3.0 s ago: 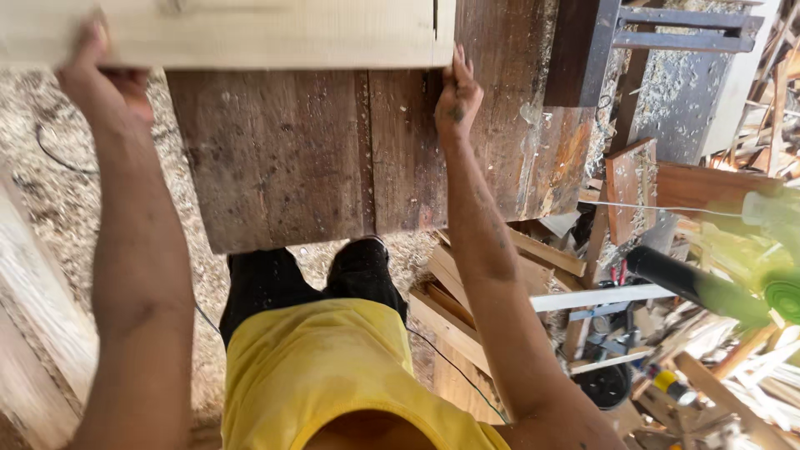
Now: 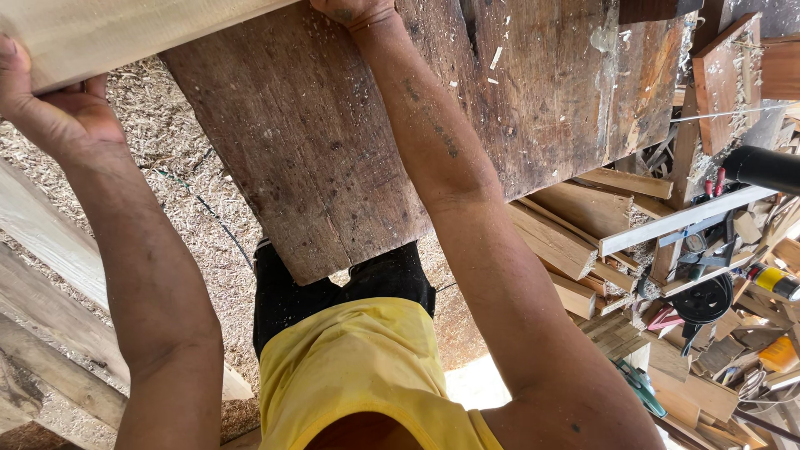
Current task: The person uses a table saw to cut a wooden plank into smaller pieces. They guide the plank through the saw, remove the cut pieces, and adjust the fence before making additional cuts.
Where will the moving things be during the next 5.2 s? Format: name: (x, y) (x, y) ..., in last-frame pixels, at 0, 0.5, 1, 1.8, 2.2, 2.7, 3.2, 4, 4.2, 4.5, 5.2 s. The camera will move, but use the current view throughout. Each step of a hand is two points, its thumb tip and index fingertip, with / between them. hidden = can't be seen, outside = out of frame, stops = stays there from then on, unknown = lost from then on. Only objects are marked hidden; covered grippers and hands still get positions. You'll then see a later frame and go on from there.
long pale wooden plank: (119, 27) outside (149, 66) (208, 183) (198, 171) (155, 153) (238, 109) (294, 230) (298, 221) (306, 203) (277, 141)
narrow pale wood offcut: hidden hidden hidden outside (529, 78) hidden hidden hidden hidden hidden hidden
left hand: (16, 55)/(19, 49) (26, 39)/(19, 16) (75, 131)/(75, 106) (143, 229)/(113, 210) (137, 223)/(123, 196) (90, 148)/(96, 157) (299, 186)/(233, 178) (237, 362)/(229, 346) (206, 334)/(198, 343) (177, 247)/(137, 237) (183, 197)/(173, 181)

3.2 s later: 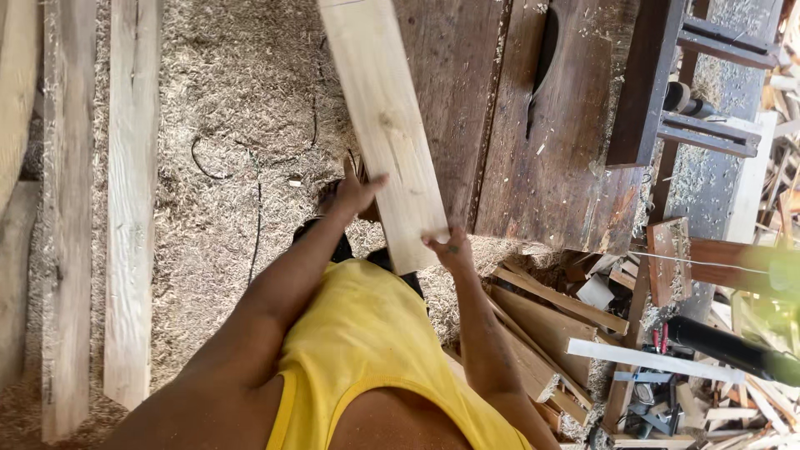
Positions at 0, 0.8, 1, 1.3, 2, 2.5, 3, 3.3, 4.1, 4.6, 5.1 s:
long pale wooden plank: (381, 119) (358, 211) (363, 208) (385, 190) (397, 141) (424, 127) (428, 122) (426, 122) (428, 113) (431, 104) (443, 110)
left hand: (387, 178)/(341, 160) (261, 279)/(250, 276) (257, 242)/(232, 257) (296, 167)/(268, 154) (328, 139)/(318, 134) (330, 112)/(312, 109) (333, 104)/(313, 99) (335, 103)/(313, 99) (339, 91)/(316, 91) (342, 80)/(320, 77) unknown
right hand: (424, 241)/(444, 230) (427, 290)/(452, 266) (477, 251)/(519, 217) (511, 224)/(545, 187) (525, 201)/(564, 176) (534, 182)/(572, 157) (538, 177)/(576, 154) (537, 175)/(575, 151) (545, 158)/(582, 137) (549, 145)/(585, 124) (550, 144)/(589, 122)

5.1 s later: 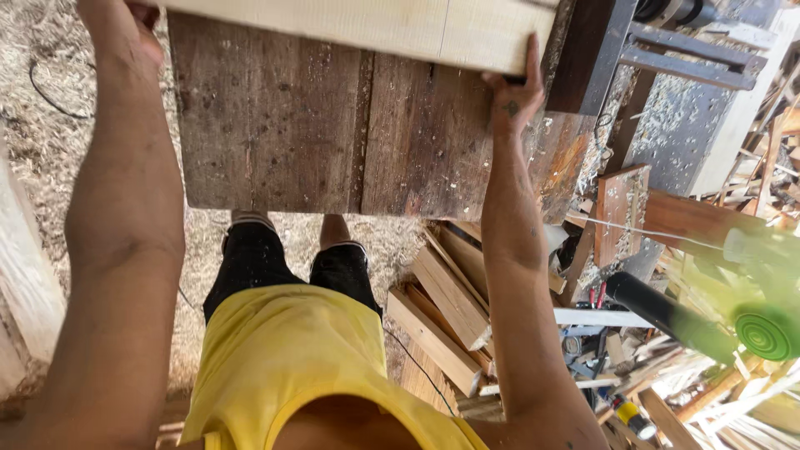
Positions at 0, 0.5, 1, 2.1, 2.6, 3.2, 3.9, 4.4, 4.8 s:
long pale wooden plank: (325, 19) (271, 35) (283, 27) (305, 2) (325, 14) outside (284, 36) stops
right hand: (481, 69)/(533, 36) (468, 113)/(519, 81) (471, 98)/(522, 66) (487, 65)/(529, 38) (482, 56)/(533, 25) (483, 75)/(534, 45) (475, 104)/(521, 76) (477, 101)/(522, 75) (471, 105)/(523, 73)

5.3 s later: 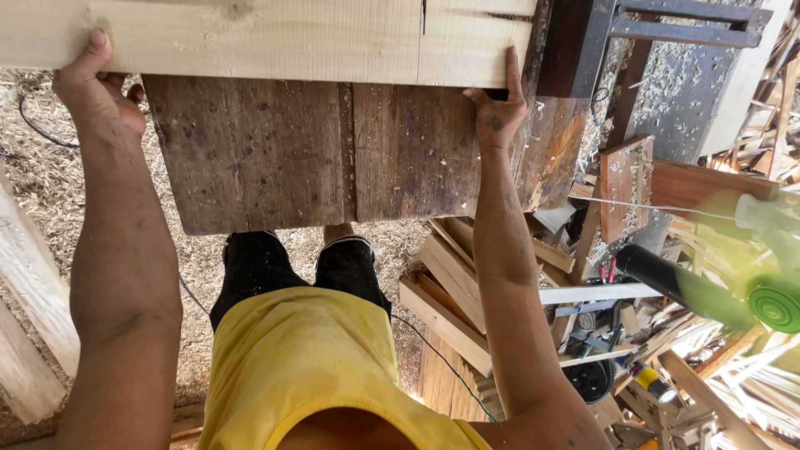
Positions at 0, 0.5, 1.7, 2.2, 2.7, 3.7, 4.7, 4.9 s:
long pale wooden plank: (256, 35) (259, 51) (265, 40) (265, 31) (258, 30) (257, 48) (260, 37) (260, 31)
left hand: (108, 35)/(84, 31) (114, 53)/(91, 46) (106, 36)/(79, 29) (102, 25)/(76, 19) (103, 22)/(77, 20) (119, 67)/(94, 56) (114, 47)/(87, 37) (112, 40)/(84, 31)
right hand: (460, 86)/(510, 49) (458, 100)/(508, 61) (460, 85)/(512, 44) (460, 78)/(513, 32) (464, 67)/(514, 28) (457, 107)/(510, 67) (463, 86)/(515, 47) (462, 85)/(514, 41)

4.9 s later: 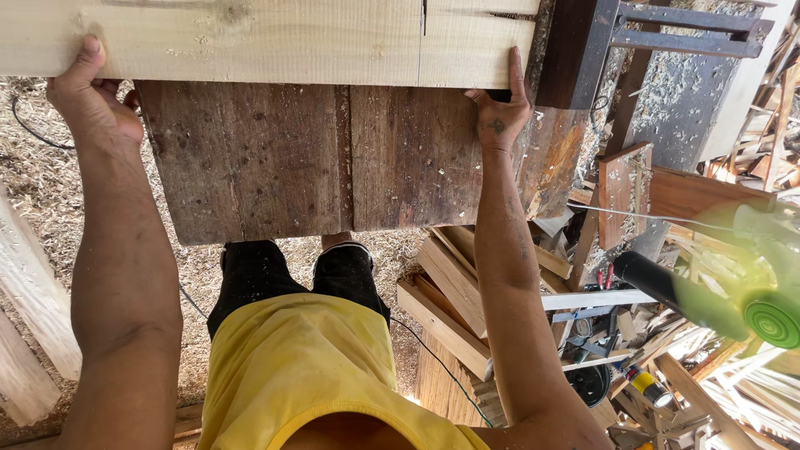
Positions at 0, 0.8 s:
left hand: (105, 46)/(77, 36) (96, 28)/(68, 19)
right hand: (461, 92)/(513, 49) (465, 75)/(516, 35)

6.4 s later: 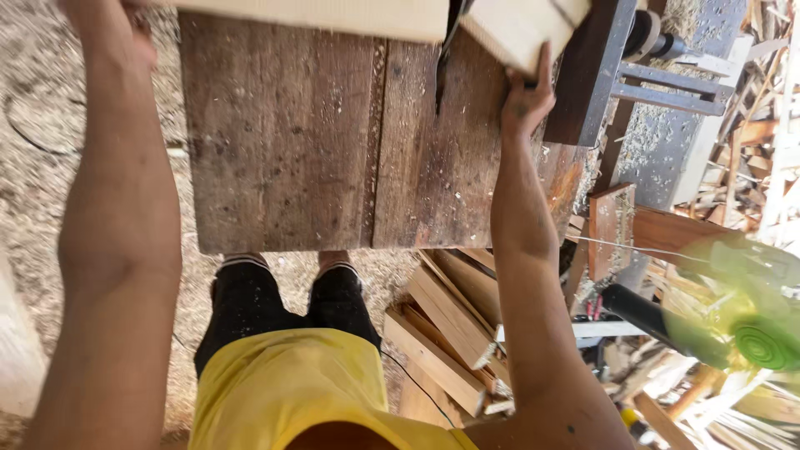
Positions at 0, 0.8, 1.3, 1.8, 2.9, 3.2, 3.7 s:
long pale wooden plank: (294, 13) (224, 136) (175, 134) (153, 137) (196, 140) (205, 138) (254, 150)
square cracked wood offcut: (525, 25) (447, 207) (479, 264) hidden hidden hidden hidden
left hand: outside (125, 155)/(118, 146) (91, 157)/(87, 145) (62, 152)/(54, 146) (90, 156)/(74, 157) (78, 160)/outside (21, 54)/(6, 56)
right hand: (508, 60)/(552, 30) (448, 243)/(431, 238) (482, 279)/(472, 280) (506, 251)/(510, 259) (507, 222)/(491, 219) (452, 247)/(453, 240) (384, 226)/(407, 218)

